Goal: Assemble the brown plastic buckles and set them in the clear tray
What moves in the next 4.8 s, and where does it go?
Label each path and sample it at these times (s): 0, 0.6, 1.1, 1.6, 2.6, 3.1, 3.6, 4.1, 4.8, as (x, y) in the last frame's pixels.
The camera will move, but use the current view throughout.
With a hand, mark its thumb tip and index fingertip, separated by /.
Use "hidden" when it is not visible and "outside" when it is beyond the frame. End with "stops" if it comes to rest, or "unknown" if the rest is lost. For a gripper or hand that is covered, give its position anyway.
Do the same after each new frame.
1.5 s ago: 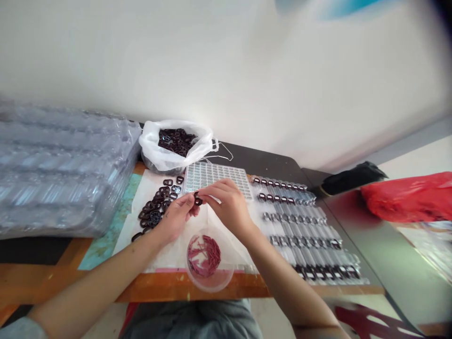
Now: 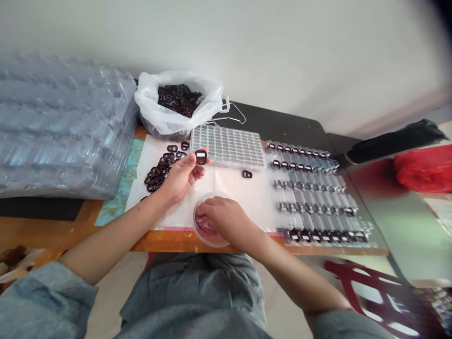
brown plastic buckle: (201, 156) (204, 159) (211, 170) (209, 168) (208, 164) (209, 164) (240, 162) (331, 167) (317, 168)
left hand: (199, 154)/(207, 151) (200, 156)/(209, 154) (206, 164)/(217, 165) (208, 160)/(213, 170) (205, 160)/(213, 160) (206, 161)/(212, 159) (213, 158)/(215, 158) (210, 159)/(207, 166) (209, 159)/(206, 166)
right hand: (206, 215)/(200, 217) (213, 211)/(212, 215) (224, 170)/(223, 173) (219, 167)/(219, 173) (232, 163)/(215, 161) (223, 173)/(210, 167) (253, 172)/(243, 169) (341, 173)/(331, 172) (331, 174)/(322, 171)

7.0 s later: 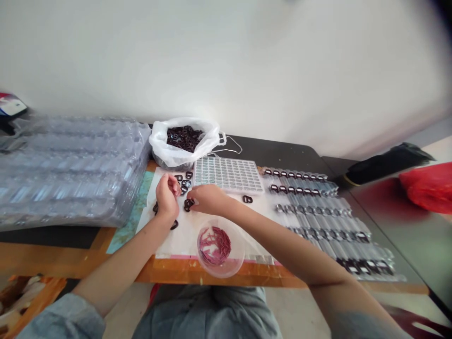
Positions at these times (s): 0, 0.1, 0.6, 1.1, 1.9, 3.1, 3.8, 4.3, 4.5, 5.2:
brown plastic buckle: (190, 202) (191, 199) (206, 190) (194, 184) (198, 187) (201, 187) (200, 188) (198, 188) (197, 186) (196, 181)
left hand: (169, 171)/(174, 183) (170, 171)/(174, 183) (203, 187)/(210, 186) (188, 178)/(200, 178) (191, 180)/(205, 183) (195, 181)/(205, 187) (194, 182)/(202, 190) (191, 181)/(198, 188) (192, 180)/(198, 187) (190, 178)/(201, 178)
right hand: (192, 206)/(189, 202) (193, 204)/(190, 201) (210, 189)/(203, 200) (213, 159)/(211, 159) (214, 159)/(212, 160) (209, 176)/(207, 181) (202, 182)/(201, 186) (206, 187)/(195, 185) (206, 190)/(194, 184) (222, 220)/(208, 222)

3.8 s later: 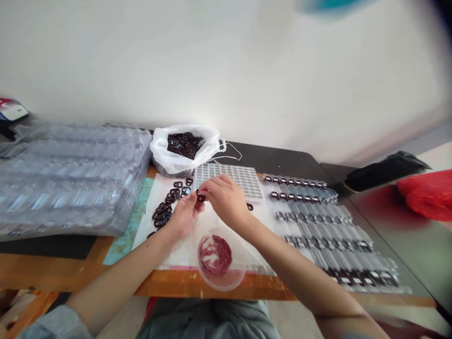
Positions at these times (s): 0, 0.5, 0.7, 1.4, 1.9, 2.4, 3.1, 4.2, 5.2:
brown plastic buckle: (201, 196) (199, 196) (197, 195) (197, 189) (198, 192) (203, 197) (211, 206) (211, 208) (208, 203)
left hand: (195, 191)/(202, 198) (192, 189)/(199, 196) (193, 189)/(199, 195) (191, 187)/(202, 185) (192, 184)/(204, 187) (197, 192)/(209, 191) (203, 202)/(215, 209) (207, 202)/(213, 213) (202, 199)/(211, 206)
right hand: (203, 190)/(202, 194) (207, 195)/(196, 193) (207, 199)/(194, 192) (223, 230)/(209, 231) (215, 252)/(211, 256) (217, 236)/(213, 239) (219, 206)/(220, 208) (219, 203)/(218, 210) (224, 208)/(209, 202)

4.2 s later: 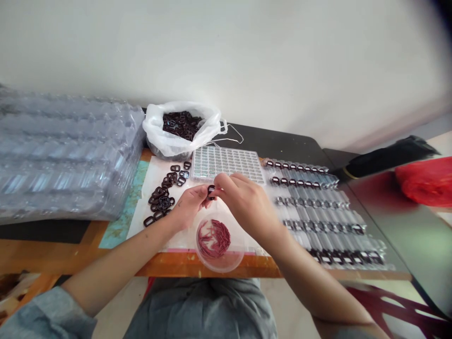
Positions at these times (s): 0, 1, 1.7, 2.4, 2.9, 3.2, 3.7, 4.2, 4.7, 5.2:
brown plastic buckle: (211, 192) (208, 187) (238, 180) (330, 185) (324, 185) stops
brown plastic buckle: hidden hidden hidden hidden hidden hidden (187, 198) (192, 174) (192, 168) (196, 171)
left hand: (208, 186)/(213, 197) (202, 182)/(211, 190) (204, 183)/(213, 179) (198, 175)/(203, 178) (198, 177)/(204, 179) (182, 164)/(192, 174) (146, 159)/(156, 170) (175, 159)/(179, 167) (195, 170)/(192, 162) (197, 171)/(197, 163)
right hand: (220, 187)/(219, 194) (226, 193)/(209, 186) (253, 192)/(246, 192) (339, 190)/(335, 190) (338, 190)/(331, 188) (341, 183)/(332, 179) (195, 200)/(190, 197) (196, 182)/(192, 181) (208, 152)/(206, 151) (208, 144)/(206, 146)

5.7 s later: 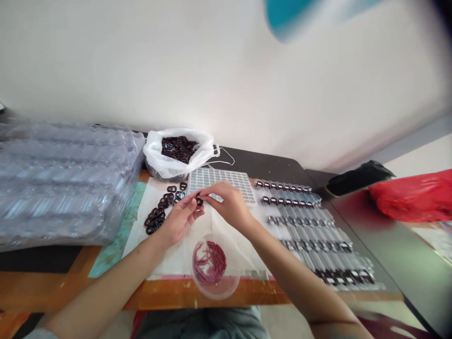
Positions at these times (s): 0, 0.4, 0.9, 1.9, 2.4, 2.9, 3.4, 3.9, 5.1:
brown plastic buckle: (199, 201) (201, 200) (200, 199) (199, 198) (203, 203) (210, 210) stops
thin pink pin: hidden hidden hidden hidden (210, 247) (218, 211) (215, 210) hidden hidden
left hand: (197, 199)/(200, 192) (199, 200)/(201, 194) (198, 200)/(201, 192) (199, 198)/(200, 190) (203, 203)/(205, 194) (206, 210)/(214, 201) stops
right hand: (203, 196)/(200, 196) (204, 196)/(201, 198) (207, 198)/(198, 197) (207, 262)/(205, 267) (216, 249)/(210, 250) (225, 213)/(221, 214) (218, 210)/(213, 213) (215, 210)/(213, 213) (225, 211)/(217, 200)

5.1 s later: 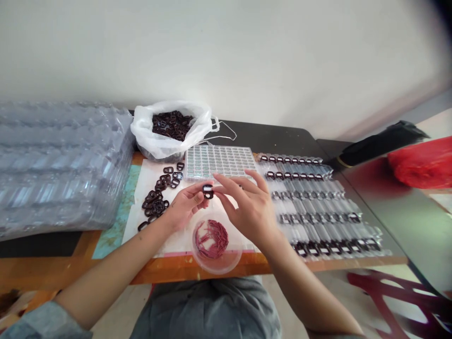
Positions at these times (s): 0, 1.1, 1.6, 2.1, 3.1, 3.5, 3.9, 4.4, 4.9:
brown plastic buckle: (208, 191) (208, 191) (224, 187) (353, 174) (337, 174) (334, 175) stops
left hand: (204, 193)/(210, 183) (206, 194)/(207, 182) (210, 193)/(206, 177) (207, 181)/(203, 179) (201, 183)/(199, 179) (201, 183)/(199, 179) (194, 182)/(195, 178) (131, 164)/(139, 172) (144, 163)/(152, 169)
right hand: (223, 190)/(213, 177) (218, 199)/(210, 190) (236, 198)/(222, 198) (349, 183)/(345, 179) (337, 180)/(328, 176) (344, 180)/(329, 175) (348, 177)/(336, 167) (190, 189)/(186, 186) (177, 187)/(181, 189)

